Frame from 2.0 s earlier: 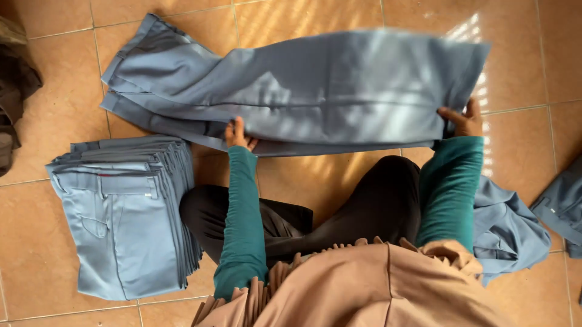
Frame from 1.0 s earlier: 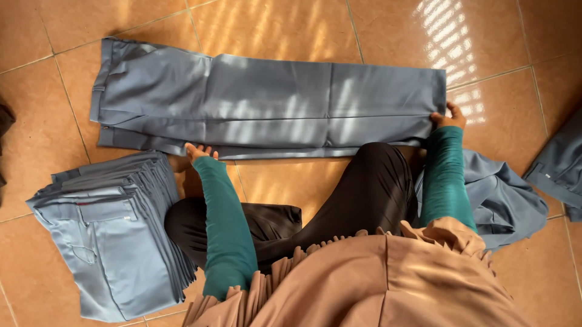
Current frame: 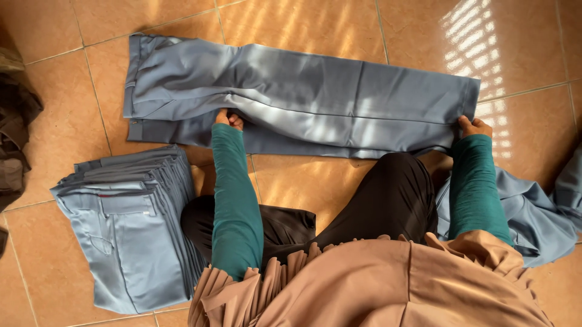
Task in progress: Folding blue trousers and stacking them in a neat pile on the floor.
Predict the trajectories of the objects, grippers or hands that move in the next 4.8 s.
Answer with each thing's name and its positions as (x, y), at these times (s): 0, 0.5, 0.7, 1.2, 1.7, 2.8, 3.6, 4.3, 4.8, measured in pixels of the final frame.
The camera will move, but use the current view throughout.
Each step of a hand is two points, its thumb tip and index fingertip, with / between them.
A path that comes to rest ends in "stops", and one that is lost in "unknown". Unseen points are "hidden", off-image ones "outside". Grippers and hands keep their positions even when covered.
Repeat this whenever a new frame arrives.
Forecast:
blue trousers: (300, 100) (294, 103) (298, 108) (326, 98) (289, 84) (333, 84) (315, 85) (310, 83) (309, 86)
left hand: (211, 108)/(218, 112) (210, 143)/(187, 144) (245, 133)/(244, 134) (369, 151)/(372, 125) (386, 141)/(385, 126) (233, 124)/(220, 115) (213, 124)/(206, 134) (209, 113)/(189, 109) (215, 133)/(194, 131)
right hand: (462, 119)/(464, 121) (465, 126)/(468, 127) (480, 119)/(485, 119) (543, 74)/(566, 50) (336, 87)/(334, 73) (354, 130)/(353, 122) (353, 133)/(343, 130) (318, 143)/(304, 117) (335, 116)/(334, 99)

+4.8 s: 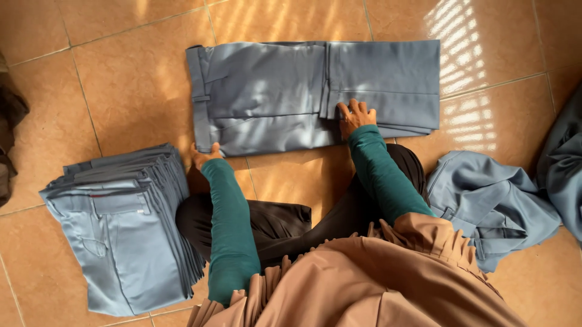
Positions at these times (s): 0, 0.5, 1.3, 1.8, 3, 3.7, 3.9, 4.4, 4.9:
blue trousers: (314, 94) (318, 91) (313, 97) (298, 102) (253, 112) (295, 113) (295, 116) (303, 116) (307, 117)
left hand: (217, 145)/(196, 144) (294, 103)/(300, 103) (316, 136)/(308, 111) (344, 155)/(337, 154) (251, 119)/(245, 129) (322, 166)/(320, 157) (322, 170)/(322, 161) (304, 140)/(298, 127) (306, 140)/(283, 125)
right hand: (341, 123)/(340, 106) (351, 114)/(349, 106) (421, 105)/(427, 99) (322, 99)/(320, 67) (305, 171)/(296, 148) (338, 125)/(346, 118) (342, 104)/(349, 103) (324, 110)/(319, 89) (292, 81)/(299, 82)

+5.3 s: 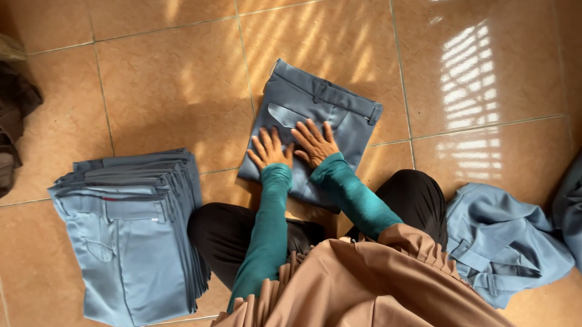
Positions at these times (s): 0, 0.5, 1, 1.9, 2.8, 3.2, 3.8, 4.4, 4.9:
blue trousers: (311, 132) (316, 134) (324, 134) (156, 224) stops
blue trousers: (505, 243) (505, 243) (505, 243) (505, 243) (505, 243) (505, 243) (505, 243) (505, 243) outside
left hand: (292, 146)/(274, 128) (266, 175)/(244, 178) (308, 173)/(293, 169) (148, 282)/(124, 307) (170, 229)/(143, 227) (174, 224)/(146, 223) (313, 157)/(301, 141) (472, 170)/(486, 151) (475, 221)/(499, 183)
right hand: (294, 152)/(292, 130) (374, 113)/(402, 101) (363, 106)/(368, 105) (171, 193)/(191, 152) (174, 214)/(154, 197) (178, 213)/(158, 195) (316, 151)/(319, 130) (482, 171)/(502, 158) (526, 182)/(543, 173)

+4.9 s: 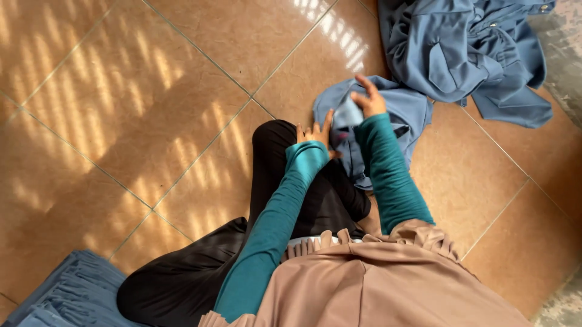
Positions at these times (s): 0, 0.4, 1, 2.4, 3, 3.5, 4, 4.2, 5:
blue trousers: (377, 123) (345, 121) (323, 122) (209, 145) (223, 126) (194, 148) (157, 177) (148, 196) (158, 157)
left hand: (340, 157)/(330, 111) (297, 98)/(306, 92) (337, 107)/(335, 120) (184, 152)/(182, 153) (202, 150)/(209, 158) (104, 227)/(121, 230) (167, 180)/(177, 185) (86, 214)/(105, 218) (115, 240)/(129, 242)
right hand: (348, 94)/(355, 75) (381, 58)/(383, 18) outside (182, 124)/(178, 126) (240, 157)/(232, 143) (228, 151)/(229, 150) (219, 162)/(218, 158) (232, 133)/(235, 132) (305, 113)/(292, 106)

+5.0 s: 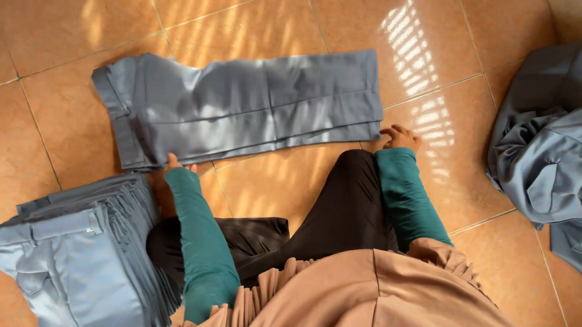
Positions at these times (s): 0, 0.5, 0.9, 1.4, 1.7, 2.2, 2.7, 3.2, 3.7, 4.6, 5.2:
blue trousers: (246, 107) (251, 111) (255, 109) (248, 111) (252, 110) (281, 110) (333, 101) (281, 112) (286, 113) (255, 121) (217, 133)
left hand: (168, 152)/(172, 161) (245, 153)/(248, 139) (209, 121)/(212, 110) (233, 150)/(235, 147) (239, 153)/(240, 152) (286, 154)/(288, 153) (338, 140)/(343, 133) (296, 131)/(285, 125) (301, 152)/(293, 134) (242, 171)/(242, 185) (209, 125)/(185, 129)
right hand: (390, 145)/(382, 134) (376, 118)/(387, 110) (387, 60)/(393, 55) (377, 126)/(383, 124) (367, 118)/(385, 113) (430, 104)/(442, 99) (521, 47)/(538, 29) (351, 116)/(354, 102) (389, 109)/(397, 103) (271, 185)/(274, 155) (268, 179)/(263, 165)

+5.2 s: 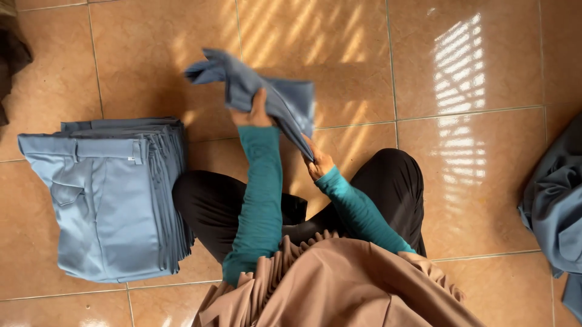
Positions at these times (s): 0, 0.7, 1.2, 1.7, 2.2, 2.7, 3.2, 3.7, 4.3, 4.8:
blue trousers: (268, 98) (306, 108) (308, 138) (251, 118) (121, 213) (113, 218) (106, 210) stops
left hand: (264, 88)/(238, 86) (300, 158)/(294, 177) (309, 169)/(296, 174) (211, 180)/(209, 169) (144, 265)/(129, 271) (142, 269)/(98, 309) (150, 201)/(120, 197) (153, 194)/(125, 186) (242, 144)/(227, 127) (349, 123)/(351, 100)
right hand: (303, 157)/(301, 142) (318, 160)/(322, 162) (359, 126)/(358, 128) (307, 49)/(306, 33) (153, 169)/(167, 140) (153, 164)/(156, 136) (153, 193)/(130, 178) (152, 187)/(128, 172) (244, 139)/(238, 118) (352, 121)/(367, 100)

